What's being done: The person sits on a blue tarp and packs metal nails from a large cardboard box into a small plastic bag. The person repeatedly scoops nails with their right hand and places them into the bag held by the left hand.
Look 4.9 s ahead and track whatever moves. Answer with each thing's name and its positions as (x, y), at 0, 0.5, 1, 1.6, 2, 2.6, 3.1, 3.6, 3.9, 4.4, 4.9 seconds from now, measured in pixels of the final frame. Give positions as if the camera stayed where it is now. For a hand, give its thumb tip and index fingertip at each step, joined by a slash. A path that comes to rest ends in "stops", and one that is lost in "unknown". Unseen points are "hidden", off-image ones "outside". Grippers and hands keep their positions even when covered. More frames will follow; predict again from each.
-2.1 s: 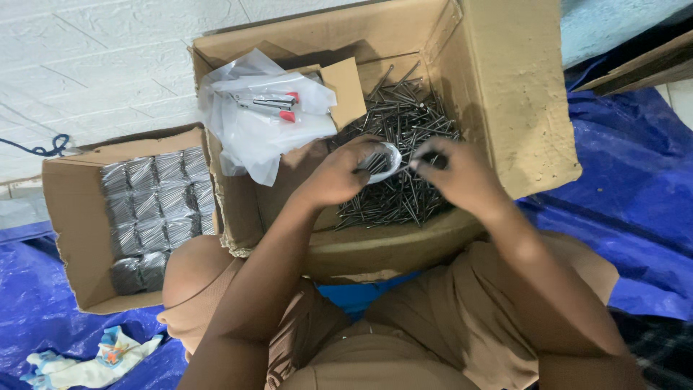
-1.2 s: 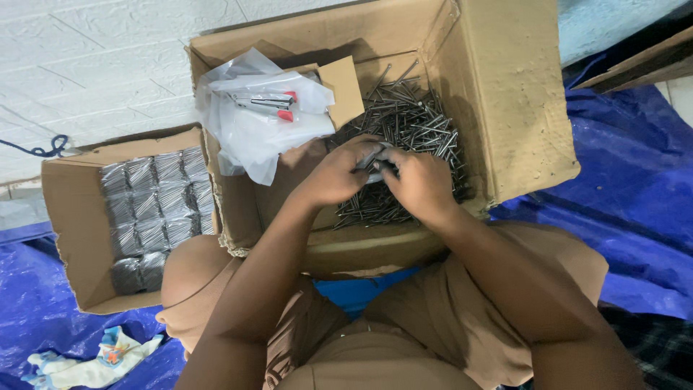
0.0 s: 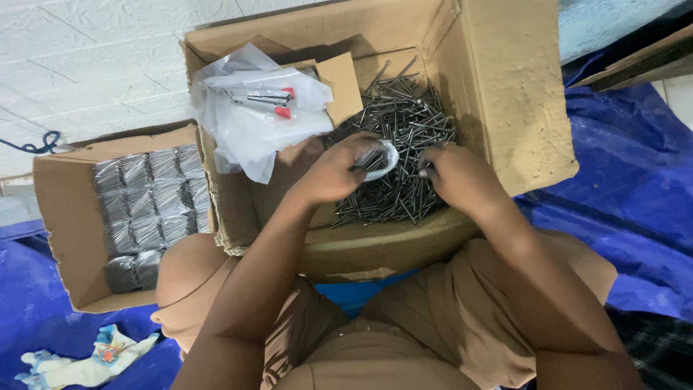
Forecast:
right hand: (428, 174)/(423, 167) (416, 144)/(429, 117) (379, 171)/(373, 160) (394, 157)/(382, 160) (398, 183)/(398, 158) (420, 174)/(419, 139) (383, 163)/(382, 168) (389, 165)/(379, 169) (405, 159)/(396, 153) (418, 157)/(405, 148) (401, 159)/(397, 152)

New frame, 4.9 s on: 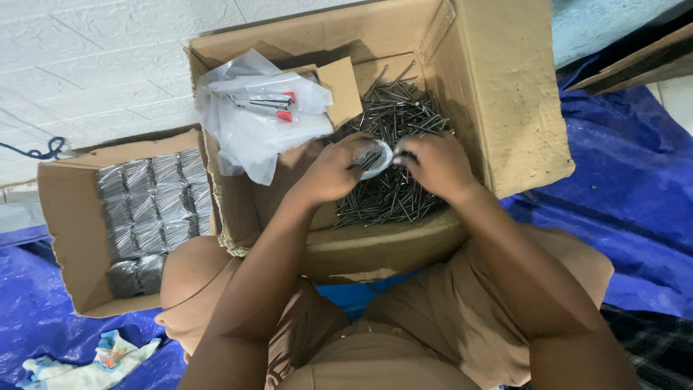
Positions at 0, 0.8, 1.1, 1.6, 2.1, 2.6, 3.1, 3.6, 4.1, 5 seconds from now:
left hand: (359, 169)/(383, 150) (360, 169)/(385, 152) (360, 170)/(383, 152) (374, 167)/(384, 150) (360, 167)/(384, 149) (360, 170)/(384, 148) (360, 168)/(387, 149) (364, 173)/(384, 157) (364, 174)/(384, 153) (360, 166)/(388, 149)
right hand: (400, 160)/(396, 153) (376, 164)/(381, 155) (379, 167)/(375, 156) (376, 183)/(370, 179) (408, 176)/(404, 168) (404, 187)/(403, 180) (414, 143)/(416, 133) (380, 173)/(378, 159) (389, 181)/(374, 181) (371, 176)/(368, 178)

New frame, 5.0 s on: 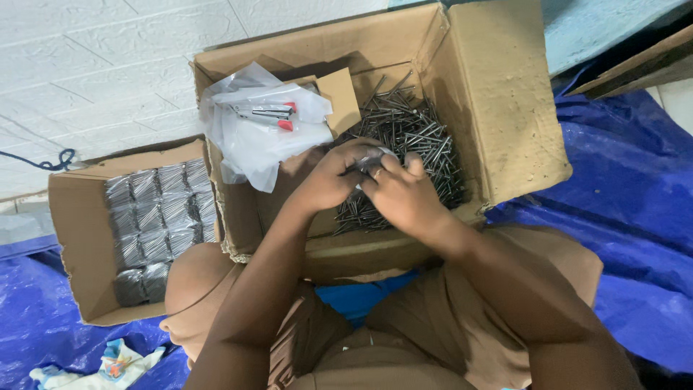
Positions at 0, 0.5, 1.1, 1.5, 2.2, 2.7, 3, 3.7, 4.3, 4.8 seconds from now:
right hand: (369, 183)/(366, 185) (385, 195)/(379, 192) (384, 185)/(374, 177) (421, 178)/(413, 162) (427, 131)/(437, 116) (386, 162)/(378, 159) (375, 174)/(372, 173) (413, 171)/(405, 169) (405, 194)/(401, 189) (404, 165)/(398, 158)

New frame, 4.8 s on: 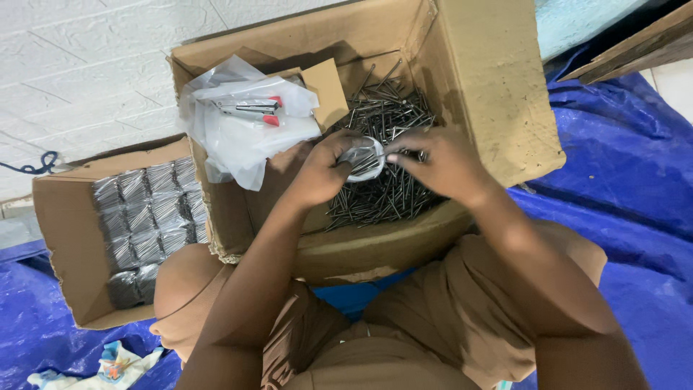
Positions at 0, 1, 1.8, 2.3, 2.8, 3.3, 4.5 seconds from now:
left hand: (344, 165)/(372, 144) (356, 169)/(377, 149) (348, 165)/(375, 146) (348, 167)/(376, 145) (366, 165)/(375, 149) (353, 167)/(376, 144) (351, 165)/(376, 144)
right hand: (392, 158)/(386, 151) (379, 173)/(377, 158) (406, 176)/(400, 174) (394, 149)/(394, 136) (371, 168)/(369, 173) (388, 155)/(377, 155) (387, 151)/(384, 138)

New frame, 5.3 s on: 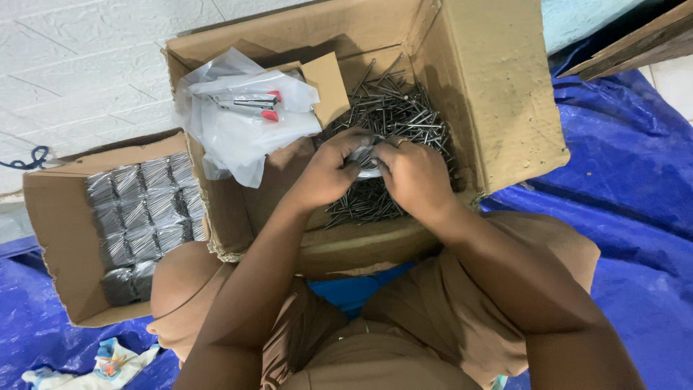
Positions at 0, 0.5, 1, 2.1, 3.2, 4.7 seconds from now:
right hand: (382, 163)/(374, 153) (403, 146)/(400, 135) (418, 186)/(401, 184) (380, 158)/(380, 152) (384, 161)/(388, 143) (415, 160)/(414, 139)

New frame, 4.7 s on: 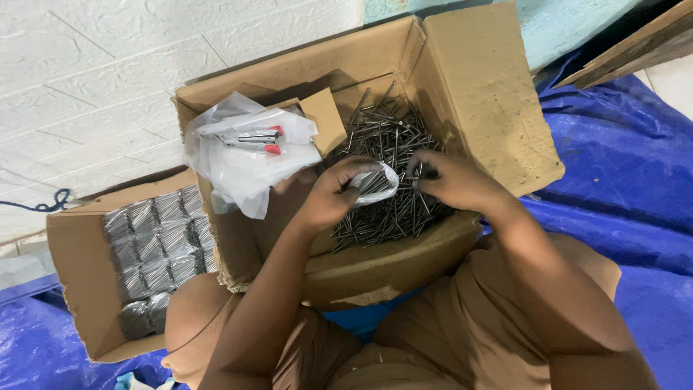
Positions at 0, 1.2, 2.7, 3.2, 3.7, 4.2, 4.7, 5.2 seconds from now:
small clear plastic bag of nails: (375, 182) (364, 185) (372, 173) (371, 175) (368, 175) (362, 174) (366, 176) (369, 174)
metal nail: hidden hidden hidden (409, 146) (374, 172) hidden hidden hidden
left hand: (354, 192)/(381, 169) (356, 192)/(377, 170) (349, 173)/(367, 166) (350, 175)/(364, 165) (350, 176)/(363, 166) (348, 180)/(359, 163) (354, 183)/(364, 164) (350, 181)/(368, 162)
right hand: (412, 184)/(410, 164) (382, 192)/(377, 192) (403, 188)/(401, 179) (413, 151)/(412, 137) (377, 172)/(383, 171) (367, 187)/(363, 189) (388, 183)/(369, 180) (393, 213)/(388, 215)

